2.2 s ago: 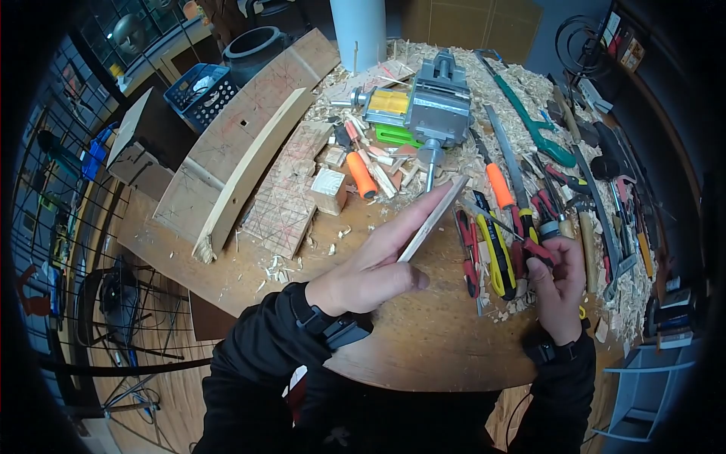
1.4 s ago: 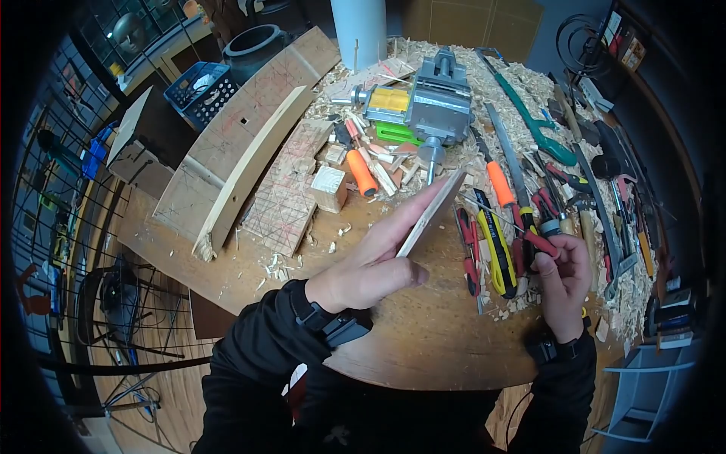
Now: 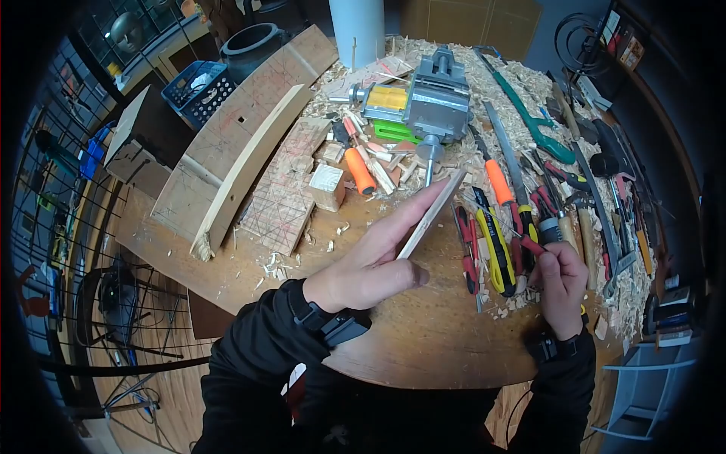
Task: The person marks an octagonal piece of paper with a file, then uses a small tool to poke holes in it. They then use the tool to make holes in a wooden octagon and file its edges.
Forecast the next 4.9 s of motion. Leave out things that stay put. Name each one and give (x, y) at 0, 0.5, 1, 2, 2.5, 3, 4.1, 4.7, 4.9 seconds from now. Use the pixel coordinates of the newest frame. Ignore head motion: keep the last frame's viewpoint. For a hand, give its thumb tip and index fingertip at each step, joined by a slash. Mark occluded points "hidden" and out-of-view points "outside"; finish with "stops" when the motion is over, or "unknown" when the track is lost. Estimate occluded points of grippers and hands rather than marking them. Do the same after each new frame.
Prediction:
octagonal plywood piece: (432, 215) (436, 217) (434, 215) (439, 220) (440, 226) (444, 234) (446, 231) (439, 222) (441, 222)
left hand: (419, 280)/(445, 187) (420, 284)/(450, 189) (418, 281)/(443, 187) (420, 288)/(453, 191) (421, 288)/(454, 193) (427, 291)/(459, 197) (435, 290)/(457, 200) (434, 285)/(452, 189) (432, 287)/(454, 191)
right hand: (540, 256)/(538, 256) (539, 253)/(546, 238) (546, 251)/(543, 241) (538, 254)/(539, 242) (542, 250)/(534, 250) (534, 255)/(532, 244) (537, 256)/(539, 240) (542, 253)/(538, 241) (542, 254)/(539, 246)

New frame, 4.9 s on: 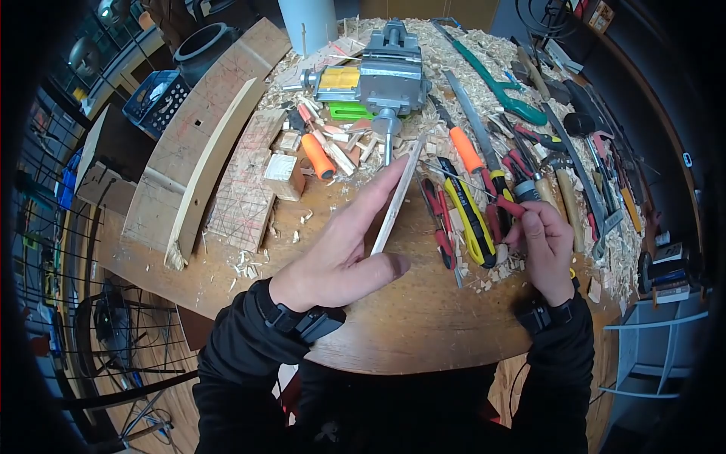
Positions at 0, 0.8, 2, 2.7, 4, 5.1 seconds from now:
octagonal plywood piece: (398, 196) (396, 196) (396, 195) (398, 197) (426, 217) (401, 195)
small file with red and black handle: (490, 196) (489, 197) (489, 198) (490, 202) (495, 216) (492, 218)
left hand: (398, 267)/(408, 161) (392, 264)/(404, 161) (390, 263)/(406, 163) (392, 261)/(407, 163) (405, 273)/(426, 187) (392, 231)/(402, 200)
right hand: (520, 220)/(516, 212) (519, 219)/(517, 205) (515, 221)/(515, 209) (513, 223)/(509, 217) (505, 228)/(505, 218) (503, 228)/(504, 223)

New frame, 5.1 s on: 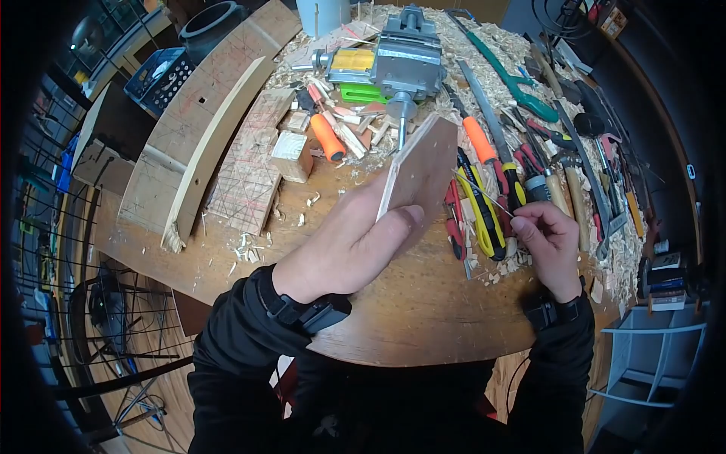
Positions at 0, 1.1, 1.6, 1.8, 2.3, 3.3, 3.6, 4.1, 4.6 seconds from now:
octagonal plywood piece: (420, 179) (421, 181) (423, 187) (424, 190) (427, 192) (429, 195) (429, 195) (423, 193) (416, 178)
left hand: (409, 217)/(418, 186) (407, 217)/(418, 185) (426, 241)/(422, 228) (426, 251)/(417, 232) (427, 256)/(417, 238) (423, 269)/(416, 232) (420, 275)/(418, 225) (421, 273)/(419, 233) (413, 239)/(425, 190)

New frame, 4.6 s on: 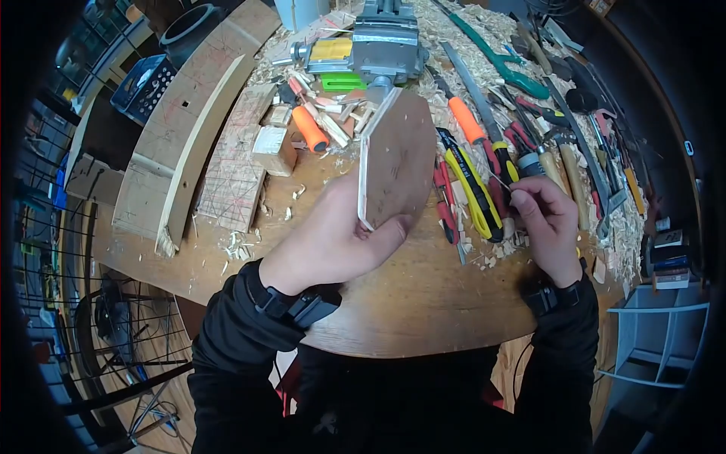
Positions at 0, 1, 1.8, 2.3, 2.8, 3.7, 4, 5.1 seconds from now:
small file with red and black handle: (504, 185) (498, 179) (505, 160) (496, 164) (497, 166) (486, 172) (495, 167) (501, 172)
left hand: (398, 225)/(407, 173) (388, 218)/(402, 156) (393, 207)/(402, 146) (392, 207)/(402, 138) (388, 209)/(399, 135) (405, 216)/(399, 107) (396, 221)/(407, 116) (388, 221)/(398, 125)
right hand: (516, 194)/(512, 192) (503, 197)/(512, 189) (523, 177)/(532, 168) (513, 188)/(519, 180) (515, 182)/(512, 183) (504, 190)/(501, 189) (508, 192)/(519, 176) (519, 192)/(526, 179)

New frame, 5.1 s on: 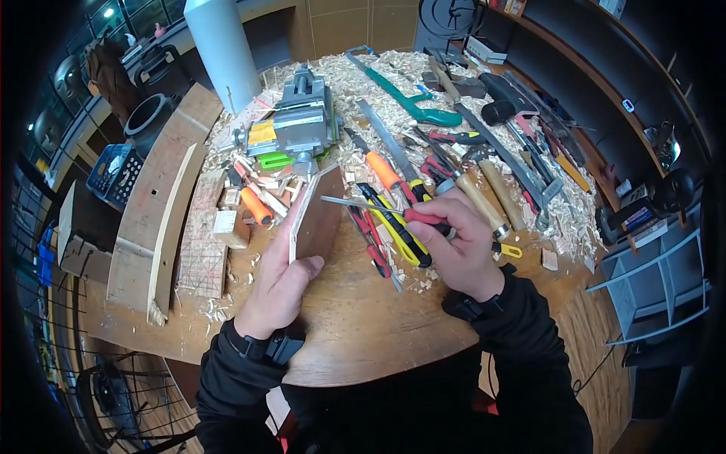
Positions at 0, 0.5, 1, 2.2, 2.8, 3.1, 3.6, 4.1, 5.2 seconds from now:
small file with red and black handle: (394, 211) (393, 216) (408, 203) (406, 204) (405, 208) (404, 209) (409, 213) (406, 215) (407, 219)
left hand: (314, 269)/(310, 196) (311, 267)/(307, 195) (288, 254)/(295, 198) (292, 269)/(300, 205) (300, 274)/(303, 203) (304, 274)/(306, 201) stops
right hand: (413, 222)/(416, 210) (414, 227)/(415, 221) (432, 203)/(429, 198) (426, 215)/(427, 203) (420, 215)/(421, 212) (421, 211)/(422, 212) (419, 224)/(424, 218) (413, 228)/(420, 222) (415, 221)/(421, 231)

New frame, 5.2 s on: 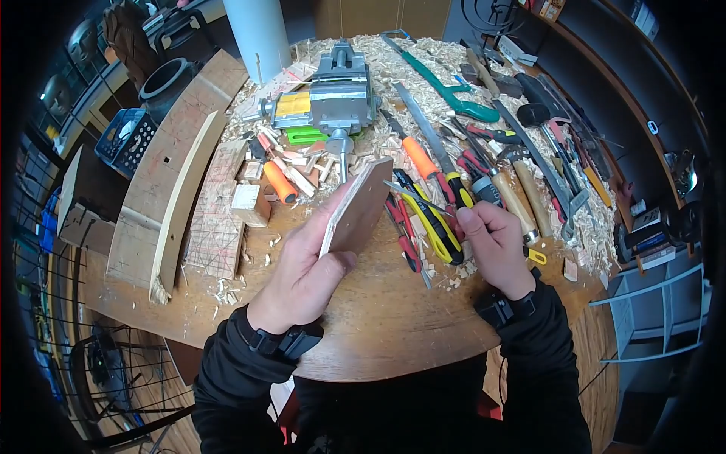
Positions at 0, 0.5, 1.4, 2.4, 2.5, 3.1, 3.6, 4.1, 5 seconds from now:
octagonal plywood piece: (357, 209) (357, 209) (359, 212) (364, 219) (363, 220) (368, 223) (369, 227) stops
left hand: (343, 262)/(354, 185) (343, 261)/(354, 187) (345, 263)/(358, 194) (350, 264)/(370, 192) (351, 263)/(370, 192) (361, 272)/(372, 200) (364, 275)/(371, 202) (369, 275)/(373, 205) (370, 277)/(372, 208)
right hand: (457, 216)/(459, 228) (457, 219)/(462, 216) (463, 213)/(469, 209) unknown

